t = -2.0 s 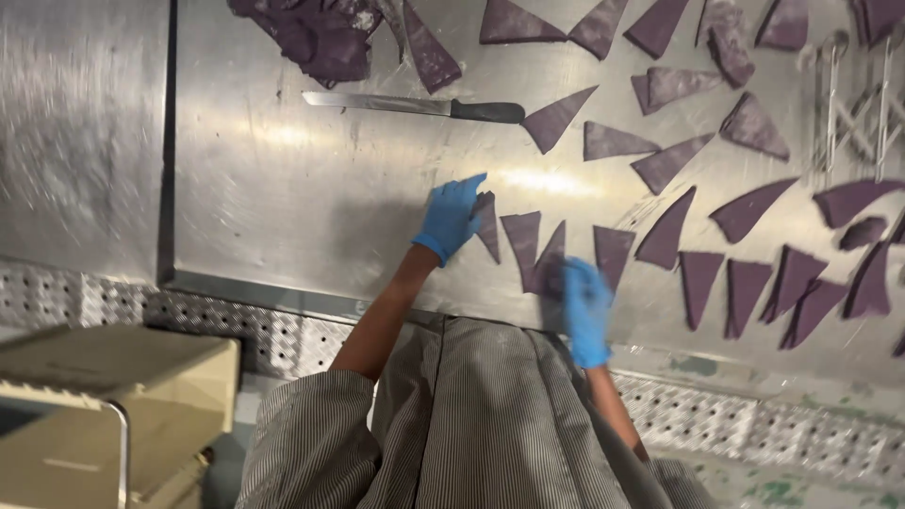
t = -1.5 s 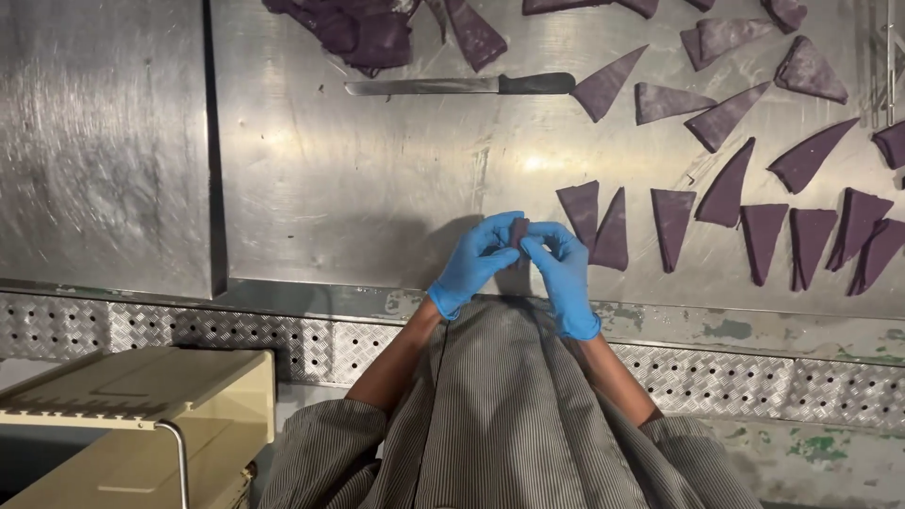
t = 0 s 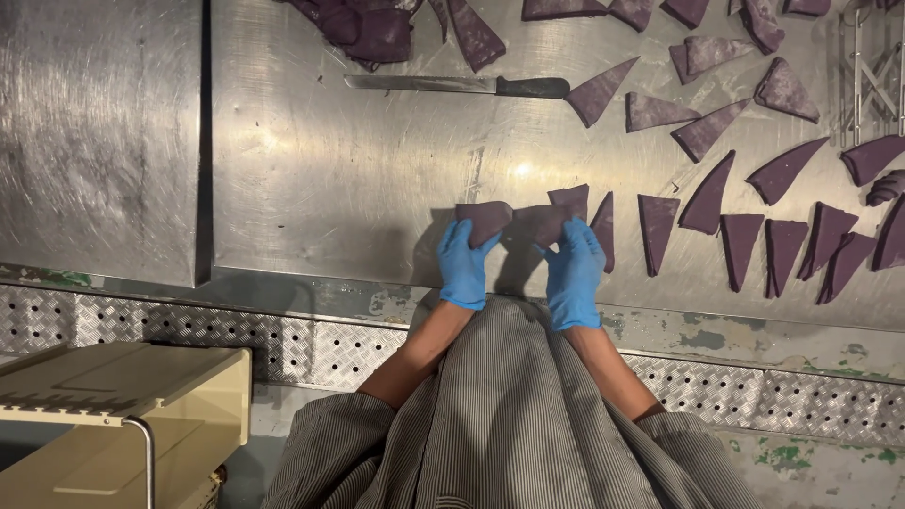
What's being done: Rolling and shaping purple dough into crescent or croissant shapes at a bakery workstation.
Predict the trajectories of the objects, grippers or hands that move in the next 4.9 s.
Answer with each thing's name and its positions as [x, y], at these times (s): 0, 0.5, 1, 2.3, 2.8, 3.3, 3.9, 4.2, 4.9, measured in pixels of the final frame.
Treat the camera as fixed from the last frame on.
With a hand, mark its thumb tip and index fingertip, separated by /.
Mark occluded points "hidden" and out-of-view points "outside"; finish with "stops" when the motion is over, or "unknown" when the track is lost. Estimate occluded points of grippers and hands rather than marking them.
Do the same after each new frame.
purple dough triangle (croissant piece): [484, 221] [461, 217] [474, 227] [475, 200] [473, 172] [475, 205] stops
flat purple dough triangle: [540, 223] [735, 167] [630, 171] stops
left hand: [470, 221]/[471, 213] [439, 216]/[445, 210] [455, 227]/[458, 222] [508, 291]/[493, 246] [511, 290]/[493, 245] [466, 275]/[461, 244] [461, 254]/[464, 244] [473, 244]/[467, 232] [463, 258]/[464, 243]
right hand: [565, 228]/[561, 226] [760, 165]/[762, 152] [495, 206]/[466, 210] [468, 133]/[458, 137] [460, 58]/[454, 73] [488, 213]/[486, 187] [490, 256]/[489, 241] [485, 248]/[487, 235] [485, 260]/[486, 241]

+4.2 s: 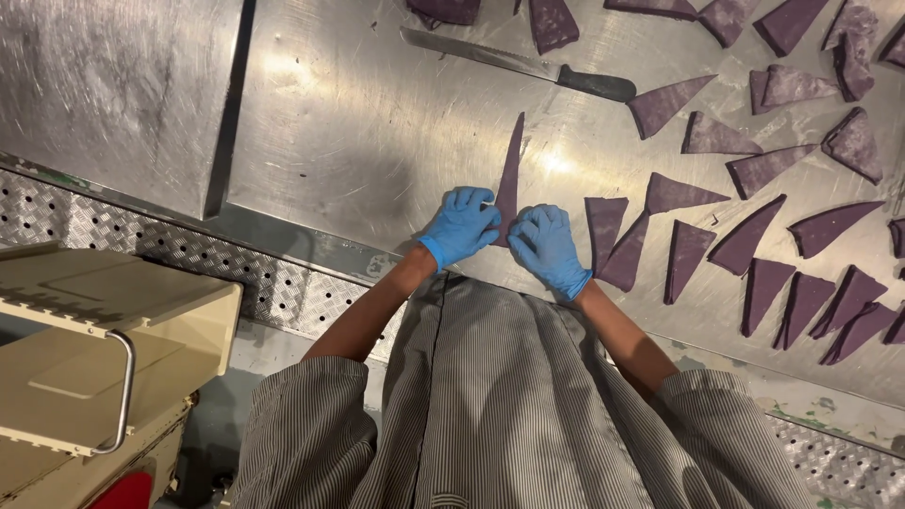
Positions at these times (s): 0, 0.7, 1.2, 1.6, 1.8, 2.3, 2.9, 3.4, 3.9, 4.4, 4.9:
purple dough triangle (croissant piece): [508, 192] [505, 197] [506, 192] [507, 189] [506, 191] [507, 190] [507, 189] [509, 186] [510, 177] [514, 154] [527, 197]
left hand: [497, 235]/[494, 221] [483, 246]/[487, 232] [492, 241]/[487, 235] [495, 231]/[494, 216] [497, 241]/[495, 229] [494, 238]/[500, 228] [496, 235]/[499, 213] [501, 227]/[502, 211] [502, 217]/[501, 201] [509, 208]/[532, 172] [518, 197]/[520, 180]
right hand: [510, 242]/[515, 230] [507, 254]/[513, 235] [504, 244]/[516, 233] [504, 245]/[508, 228] [507, 240]/[507, 227] [506, 237]/[508, 223] [508, 231]/[511, 215] [506, 227]/[512, 205] [508, 218]/[512, 195] [512, 203]/[520, 179] [531, 207]/[544, 156]

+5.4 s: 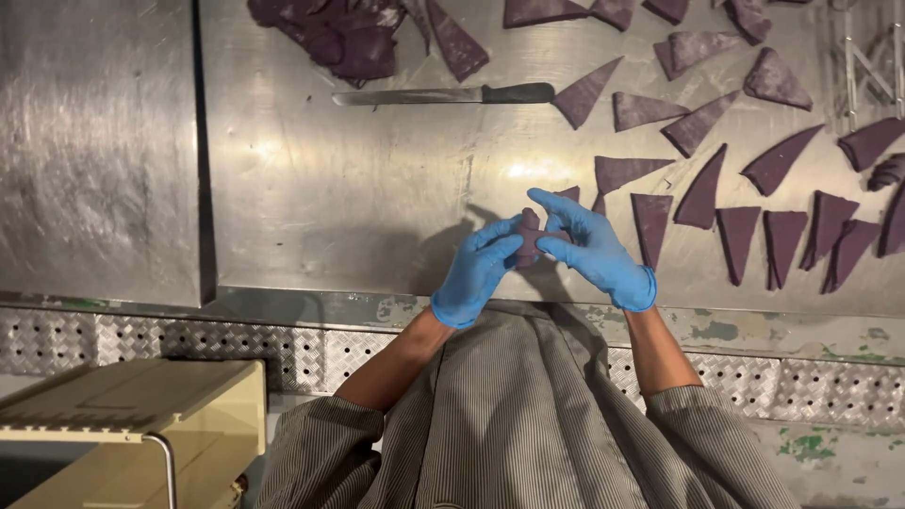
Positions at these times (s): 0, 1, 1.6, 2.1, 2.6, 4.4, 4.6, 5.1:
purple dough triangle (croissant piece): [527, 238] [742, 202] [753, 206] [755, 212] [769, 213] outside outside hidden
purple dough triangle (croissant piece): [568, 197] [568, 197] [568, 197] [568, 197] [568, 197] [568, 197] [568, 197] [557, 218]
left hand: [514, 241]/[528, 220] [729, 227]/[729, 200] [751, 224]/[749, 194] [752, 226]/[751, 195] [767, 223]/[768, 200] unknown
right hand: [540, 245]/[535, 195] [762, 218]/[755, 163] [778, 215]/[771, 164] [786, 214]/[784, 162] [798, 218]/[801, 168] [715, 166]/[728, 153] [614, 178]/[617, 159] [556, 208]/[551, 179]

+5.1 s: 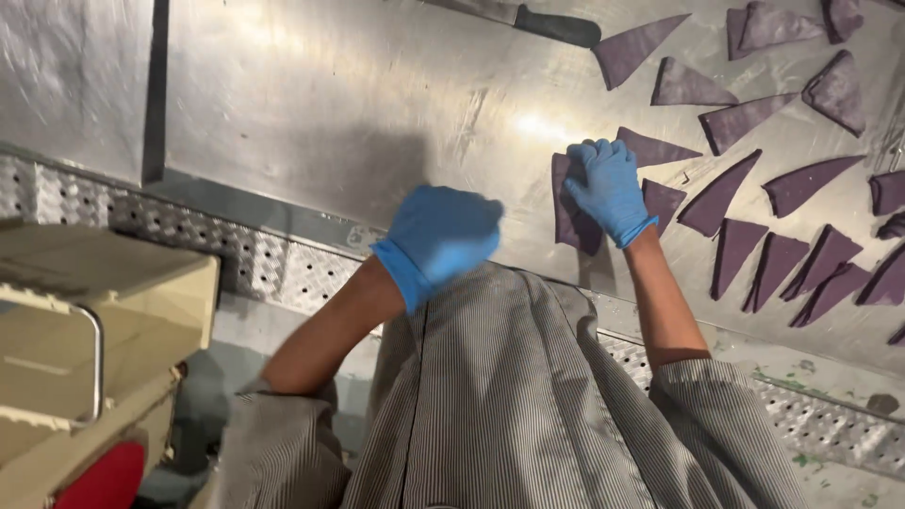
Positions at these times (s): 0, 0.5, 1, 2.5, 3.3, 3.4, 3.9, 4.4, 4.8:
purple dough triangle (croissant piece): [566, 191] [555, 187] [510, 209] [533, 210] [491, 168] [484, 163] [475, 181] [486, 188] [483, 190]
flat purple dough triangle: hidden hidden [514, 210] [540, 211] [613, 179] [665, 179] [639, 173] stops
left hand: [495, 228]/[489, 227] [525, 229]/[523, 228] [517, 226]/[518, 211] [531, 215]/[536, 214] [460, 160]/[469, 171] [456, 156]/[466, 160] [449, 169]/[468, 165] [489, 212]/[482, 193] [487, 258]/[484, 248]
right hand: [568, 179]/[572, 145] [546, 197]/[558, 179] [518, 227]/[520, 198] [544, 216]/[542, 201] [663, 185]/[647, 176] [716, 188]/[702, 179] [535, 207]/[530, 203] [502, 162]/[491, 160] [487, 170]/[479, 165]

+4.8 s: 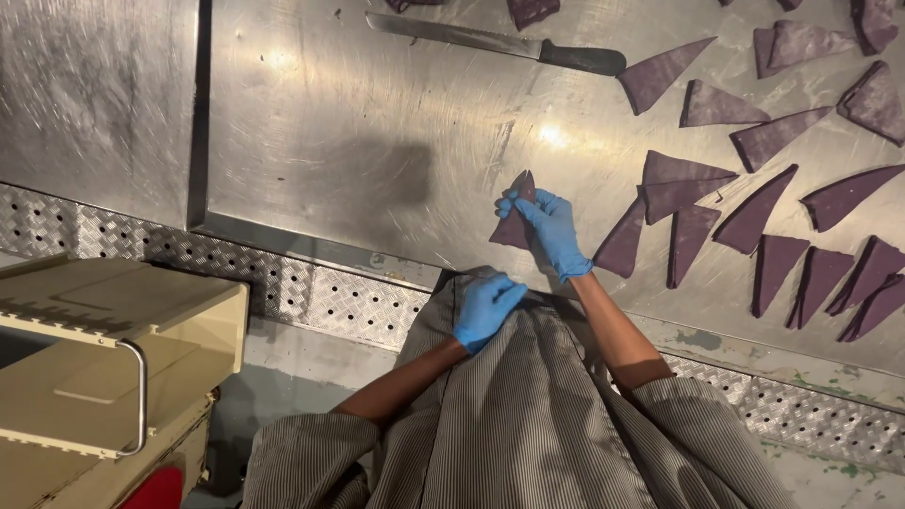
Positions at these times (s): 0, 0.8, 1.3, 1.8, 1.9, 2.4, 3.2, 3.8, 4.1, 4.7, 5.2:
purple dough triangle (croissant piece): [515, 219] [526, 177] [538, 147] [525, 191] [527, 190] [522, 194] [525, 195] [526, 190] [528, 186] stops
left hand: [521, 285]/[517, 275] [533, 283]/[527, 233] [535, 284]/[529, 234] [515, 280]/[515, 238] [492, 258]/[496, 225] [486, 238]/[495, 226] [503, 232]/[501, 216] [500, 238]/[500, 231] [509, 234]/[506, 215] [506, 232]/[505, 225] [511, 228]/[514, 211]
right hand: [519, 201]/[511, 196] [546, 99]/[535, 102] [574, 20]/[560, 30] [564, 127]/[575, 99] [533, 230]/[541, 204] [530, 252]/[531, 236] [529, 243]/[533, 232] [517, 246]/[525, 230] [520, 236]/[533, 221] [519, 239]/[522, 225] [521, 230]/[525, 214]

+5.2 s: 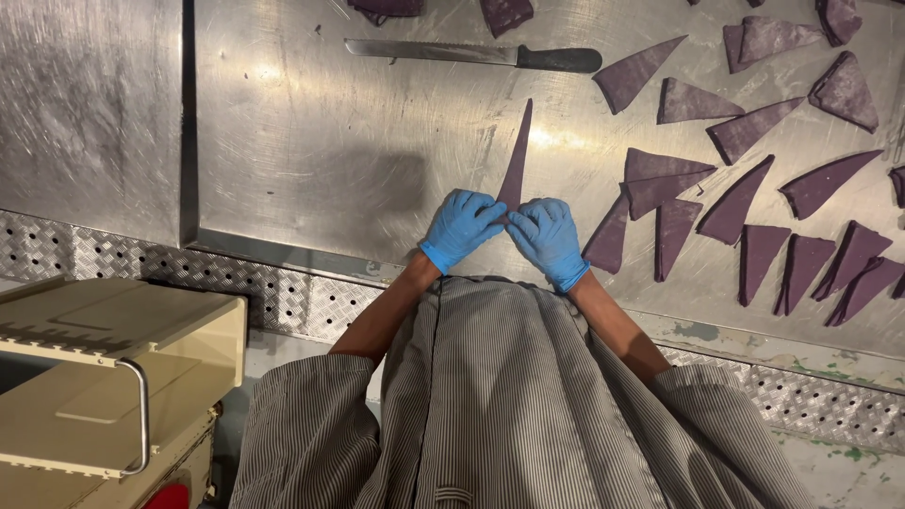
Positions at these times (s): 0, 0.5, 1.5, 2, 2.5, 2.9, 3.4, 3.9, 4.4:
purple dough triangle (croissant piece): [513, 180] [514, 173] [521, 141] [546, 188] [631, 212] [666, 216] [694, 229] [709, 231] [709, 233]
left hand: [499, 227]/[501, 210] [503, 218]/[501, 200] [512, 190]/[533, 159] [532, 187]/[542, 180] [615, 228]/[623, 212] [654, 239]/[659, 219] [671, 245]/[674, 216] [688, 245]/[691, 212] [695, 249]/[696, 218]
right hand: [508, 228]/[511, 212] [508, 223]/[512, 199] [519, 194]/[530, 171] [553, 201]/[560, 147] [644, 230]/[647, 173] [682, 237]/[687, 182] [715, 240]/[720, 182] [732, 242]/[738, 182] [739, 248]/[752, 190]

